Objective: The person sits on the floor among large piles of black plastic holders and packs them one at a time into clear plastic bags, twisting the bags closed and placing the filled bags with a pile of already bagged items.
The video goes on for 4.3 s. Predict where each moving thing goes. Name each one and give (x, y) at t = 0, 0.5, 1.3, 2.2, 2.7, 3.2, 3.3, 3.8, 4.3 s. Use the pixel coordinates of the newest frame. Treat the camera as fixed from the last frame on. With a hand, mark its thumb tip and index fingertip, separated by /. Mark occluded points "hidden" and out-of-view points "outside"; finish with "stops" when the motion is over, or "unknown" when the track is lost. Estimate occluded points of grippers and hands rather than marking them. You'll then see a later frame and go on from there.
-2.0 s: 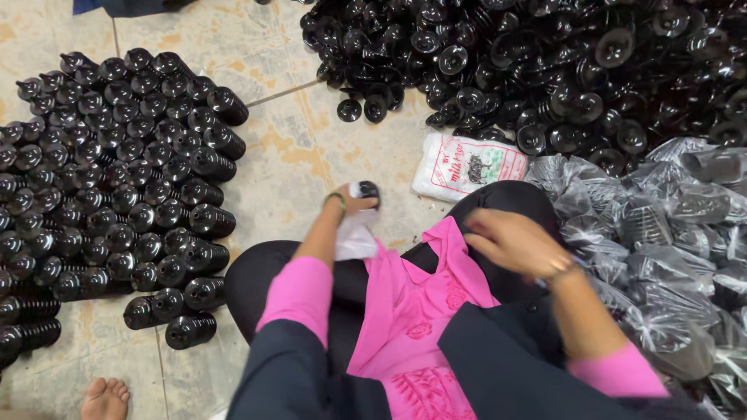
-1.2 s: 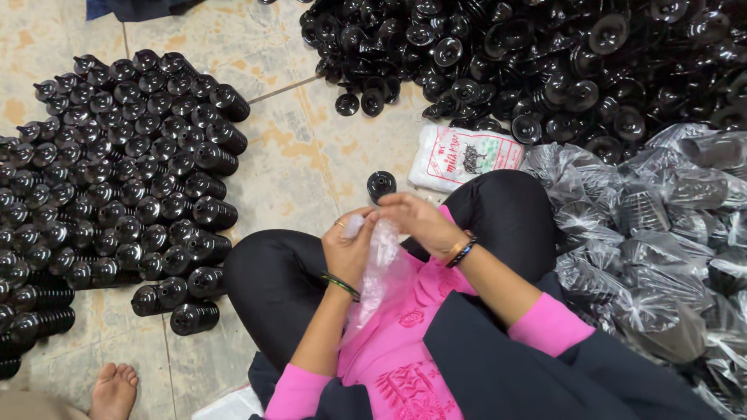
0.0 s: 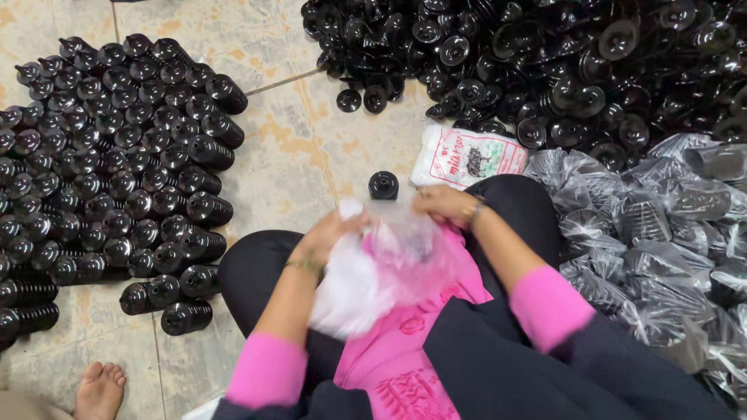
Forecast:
stack of black plastic holders: (383, 187) (380, 192) (391, 189) (402, 244) (406, 264) (397, 236) (394, 232) (389, 223) (387, 218)
clear plastic bag: (403, 239) (382, 207) (392, 192) (399, 243) (403, 257) (400, 232) (395, 230) (388, 223) (387, 220)
bunch of clear plastic bags: (348, 286) (377, 236) (347, 269) (380, 280) (385, 271) (395, 293) (394, 293) (384, 283) (383, 275)
left hand: (367, 217)/(364, 220) (366, 188)/(356, 189) (370, 205)/(365, 215) (393, 227)/(384, 235) (393, 234)/(388, 228) (386, 223)/(387, 220) (389, 220)/(387, 218) (388, 221)/(390, 222) (397, 228)/(386, 232)
right hand: (407, 207)/(414, 211) (386, 182)/(385, 188) (435, 198)/(439, 197) (400, 229)/(403, 224) (403, 227)/(407, 226) (402, 237)/(400, 217) (406, 230)/(404, 220) (404, 246)/(401, 236) (400, 236)/(397, 227)

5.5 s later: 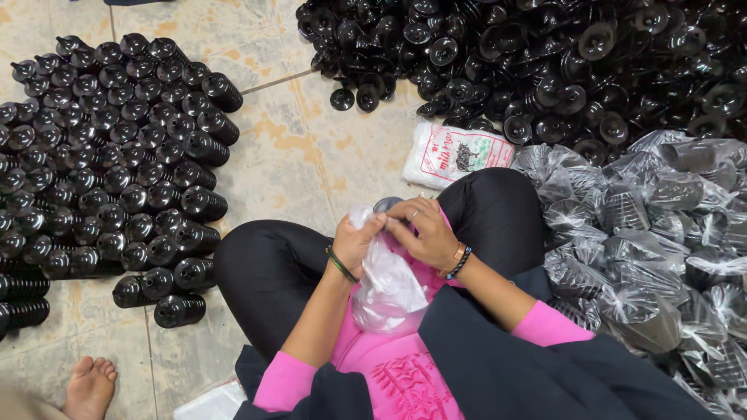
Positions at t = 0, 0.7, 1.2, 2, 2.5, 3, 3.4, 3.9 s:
stack of black plastic holders: (389, 210) (679, 283) hidden hidden hidden hidden hidden hidden
clear plastic bag: (388, 211) (676, 281) hidden hidden hidden hidden hidden hidden
bunch of clear plastic bags: (384, 283) (324, 292) (258, 237) (299, 250) (290, 259) (296, 251) (300, 250) (297, 257)
stack of black plastic holders: hidden hidden hidden hidden (304, 202) (319, 231) stops
bunch of black holder stacks: hidden hidden (209, 144) (223, 111) (307, 180) (349, 187) stops
bunch of black holder stacks: hidden hidden hidden (177, 132) (177, 132) (177, 155) (176, 165) (239, 168)
left hand: (384, 217)/(380, 216) (334, 230)/(332, 233) (268, 217)/(270, 215) (282, 220)/(260, 216) (280, 234)/(256, 225) (279, 232)/(247, 230) (280, 232)/(266, 231) (281, 240)/(270, 239)
right hand: (395, 226)/(395, 218) (635, 246)/(631, 247) (407, 174)/(408, 160) (185, 107)/(181, 85) (281, 172)/(275, 150) (147, 158)/(139, 126) (145, 184)/(133, 149) (207, 175)/(204, 147)

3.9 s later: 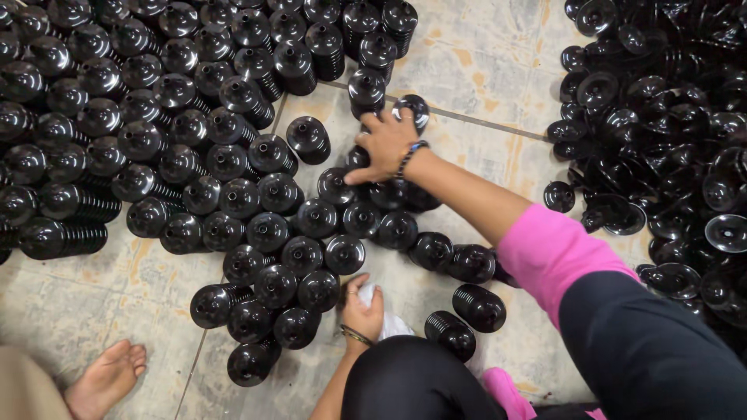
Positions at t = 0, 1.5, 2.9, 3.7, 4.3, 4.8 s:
bunch of clear plastic bags: (388, 320) (381, 279) (427, 315) (239, 378) outside outside
stack of black plastic holders: (449, 335) (449, 335) (449, 335) (499, 330) (514, 333) outside
bunch of black holder stacks: (379, 181) (513, 204) stops
small green packet: hidden (496, 326) (515, 318) (274, 370) outside outside
left hand: (378, 288)/(366, 276) (397, 288)/(411, 239) (458, 345)/(438, 314) (261, 353)/(232, 350) (474, 351)/(477, 339) (567, 400)/(557, 375)
right hand: (352, 182)/(363, 141) (504, 341)/(519, 325) (508, 331)/(519, 306) (479, 340)/(482, 308) (496, 335)/(503, 306) (574, 405)/(564, 391)

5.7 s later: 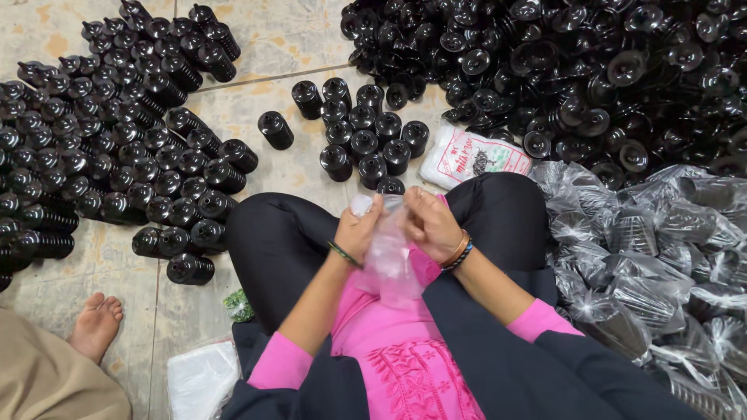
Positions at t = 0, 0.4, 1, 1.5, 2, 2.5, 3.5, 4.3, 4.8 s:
bunch of clear plastic bags: (379, 259) (339, 318) (387, 233) (392, 239) (325, 259) (361, 280) (368, 295) (373, 272) (369, 271)
stack of black plastic holders: (391, 189) (391, 189) (390, 203) (388, 206) (403, 209) (408, 232) (397, 242) (386, 212) (399, 226)
clear plastic bag: (393, 251) (394, 301) (386, 208) (388, 206) (401, 210) (405, 231) (394, 237) (387, 217) (395, 222)
left hand: (385, 204)/(387, 213) (362, 282)/(366, 288) (376, 200)/(369, 202) (373, 190)/(366, 194) (365, 206)/(363, 204) (401, 206)/(407, 214) (393, 224)/(380, 227) (385, 215)/(381, 216) (399, 222)/(397, 218)
right hand: (412, 195)/(412, 204) (440, 277)/(437, 283) (412, 215)/(409, 200) (410, 217)/(410, 212) (443, 202)/(439, 199) (416, 225)/(414, 217) (401, 226)/(403, 224) (409, 217)/(411, 214) (409, 227)/(408, 222)

